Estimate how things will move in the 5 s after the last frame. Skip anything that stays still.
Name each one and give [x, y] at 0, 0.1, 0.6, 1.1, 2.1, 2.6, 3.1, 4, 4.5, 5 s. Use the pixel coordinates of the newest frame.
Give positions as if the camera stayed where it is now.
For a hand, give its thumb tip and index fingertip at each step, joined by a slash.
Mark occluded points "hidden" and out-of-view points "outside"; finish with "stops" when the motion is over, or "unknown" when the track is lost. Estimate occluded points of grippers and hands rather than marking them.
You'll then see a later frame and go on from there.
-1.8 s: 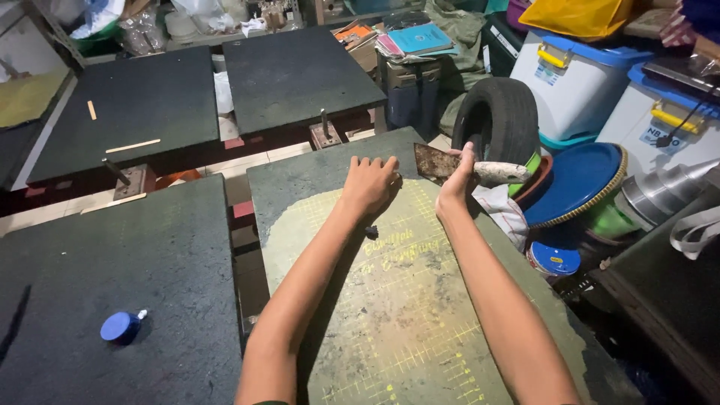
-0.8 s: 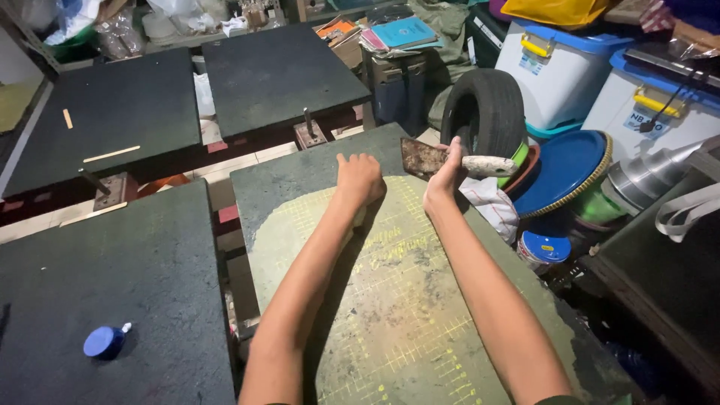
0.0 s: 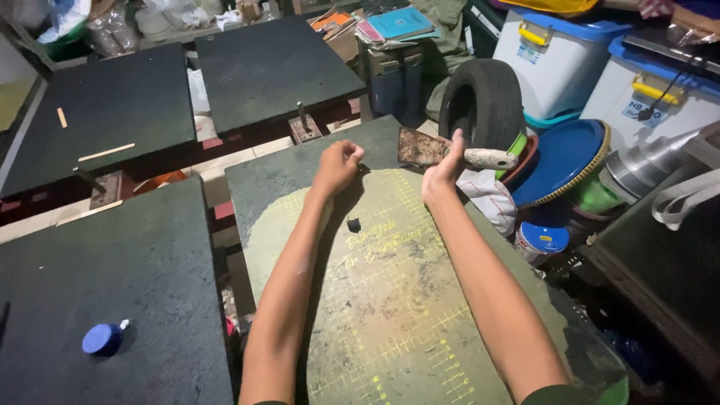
rusty scraper with white handle: [453, 153] [453, 153] [449, 152] [450, 151] [418, 155] [407, 154] [406, 148] [406, 147] [419, 140] [430, 112]
left hand: [362, 153]/[360, 154] [360, 152]/[359, 152] [309, 115]/[300, 140] [344, 233]/[331, 224] [343, 221]/[346, 209] [348, 232]/[352, 230] [345, 224]/[352, 206] [337, 229]/[336, 224] [353, 225]/[352, 223] [335, 226]/[350, 201]
right hand: [462, 129]/[440, 136] [462, 127]/[441, 137] [454, 129]/[438, 137] [458, 126]/[433, 134] [408, 134]/[396, 153] [391, 134]/[397, 167] [393, 149]/[395, 165] [382, 138]/[397, 147] [399, 125]/[405, 140] [412, 94]/[408, 122]

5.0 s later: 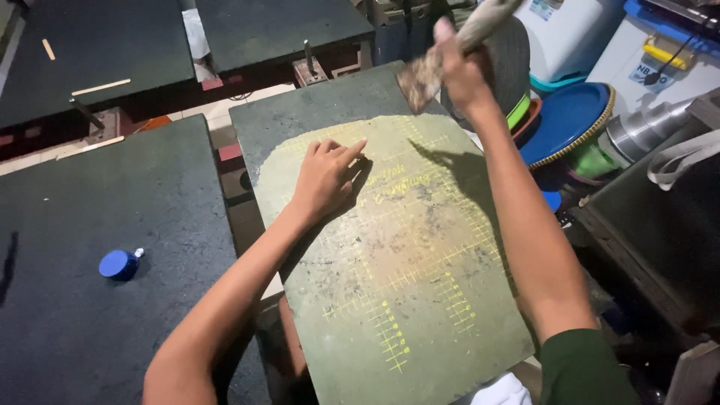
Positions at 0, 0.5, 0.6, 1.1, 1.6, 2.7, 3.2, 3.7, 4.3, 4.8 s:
rusty scraper with white handle: [456, 47] [435, 132] [426, 135] [437, 129] [432, 117] [455, 115] [444, 124] [444, 116] [473, 113] [485, 106]
left hand: [349, 170]/[365, 143] [354, 166]/[362, 158] [360, 169]/[363, 162] [361, 171]/[364, 162] [360, 171]/[365, 161] [359, 171]/[367, 161] [357, 173]/[364, 160] [356, 172]/[364, 162] [400, 158]/[401, 152] [418, 101]/[418, 102]
right hand: [440, 24]/[431, 58] [419, 135]/[428, 132] [415, 139]/[428, 135] [417, 135]/[433, 132] [413, 125]/[420, 114] [444, 110]/[448, 113] [432, 122]/[440, 124] [434, 114]/[439, 108] [455, 103]/[455, 110] [470, 98]/[468, 107]

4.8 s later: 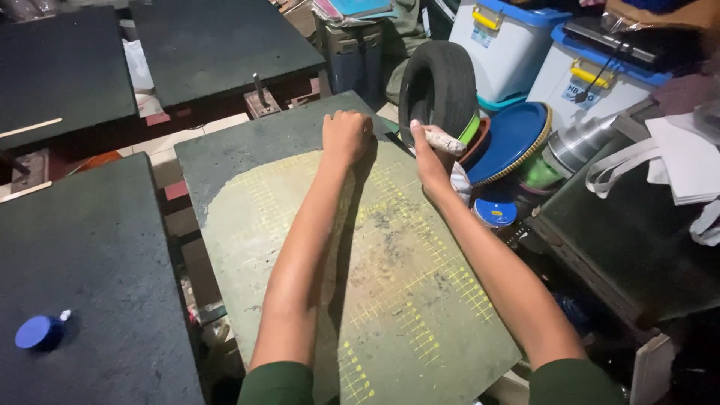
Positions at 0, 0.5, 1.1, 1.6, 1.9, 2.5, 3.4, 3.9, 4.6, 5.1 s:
rusty scraper with white handle: [428, 134] [428, 136] [429, 137] [431, 136] [431, 137] [436, 138] [431, 135] [385, 153] [366, 170] [337, 156]
left hand: [366, 130]/[366, 130] [358, 137]/[356, 129] [375, 142]/[370, 130] [365, 147]/[370, 129] [369, 134]/[367, 125] [373, 145]/[359, 132] [317, 204]/[308, 199] [311, 204]/[315, 202] [312, 199]/[307, 193] [311, 204]/[309, 195]
right hand: [412, 127]/[412, 135] [414, 127]/[413, 137] [413, 126]/[413, 138] [413, 125]/[412, 136] [417, 123]/[414, 135] [424, 121]/[420, 134] [423, 124]/[420, 138] [372, 153]/[375, 145] [355, 169]/[362, 160] [326, 160]/[344, 156]

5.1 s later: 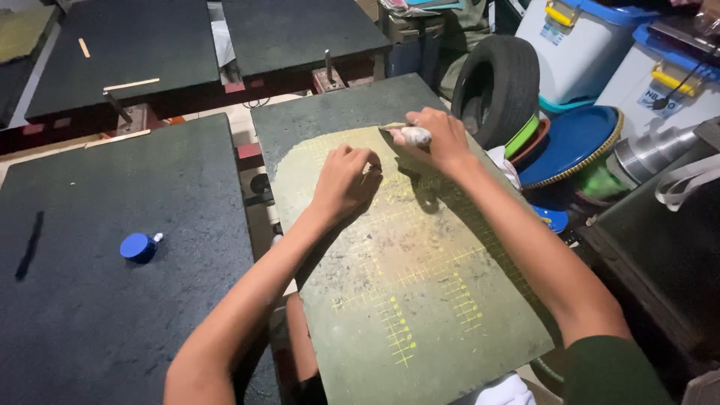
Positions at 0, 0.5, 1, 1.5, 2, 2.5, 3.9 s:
rusty scraper with white handle: [405, 133] [398, 107] [385, 99] [390, 107] [392, 104] [401, 96] [392, 126]
left hand: [376, 174]/[376, 166] [377, 169]/[369, 165] [372, 166]/[356, 161] [377, 165]/[361, 163] stops
right hand: [395, 135]/[412, 134] [380, 114]/[410, 108] [364, 106]/[387, 119] [365, 106]/[398, 108] [377, 112]/[392, 121] [386, 89]/[396, 110] [378, 118]/[387, 132]

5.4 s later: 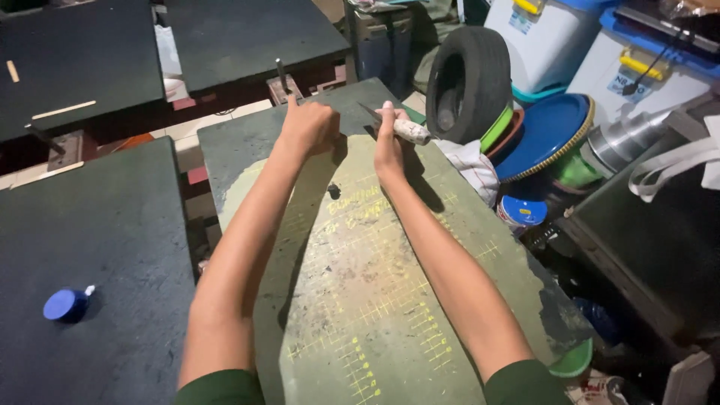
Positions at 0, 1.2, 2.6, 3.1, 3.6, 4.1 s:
left hand: [330, 142]/[327, 130] [333, 156]/[321, 138] [342, 156]/[327, 134] [329, 137]/[322, 134] [333, 141]/[328, 138] [329, 160]/[322, 144]

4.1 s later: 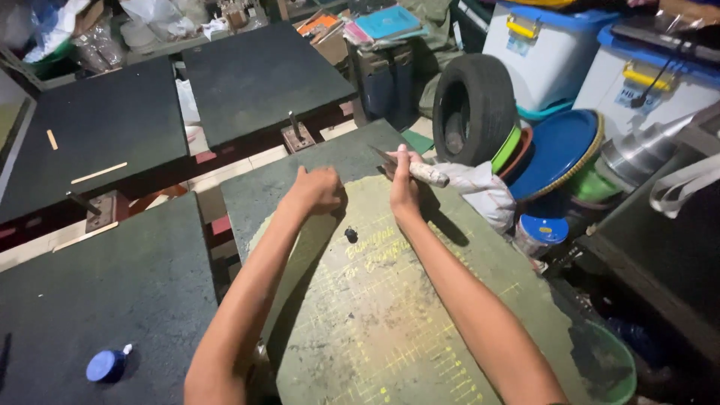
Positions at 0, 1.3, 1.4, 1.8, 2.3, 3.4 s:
rusty scraper with white handle: [408, 168] [407, 168] [407, 169] [407, 169] [404, 169] [496, 99]
left hand: [341, 203]/[334, 187] [345, 240]/[335, 230] [347, 242]/[339, 232] [349, 241]/[353, 235] [351, 239]/[349, 233] [335, 261]/[354, 233]
right hand: [406, 148]/[394, 158] [401, 150]/[389, 162] [401, 151]/[389, 162] [400, 149]/[390, 161] [392, 150]/[385, 164] [477, 80]/[486, 64]

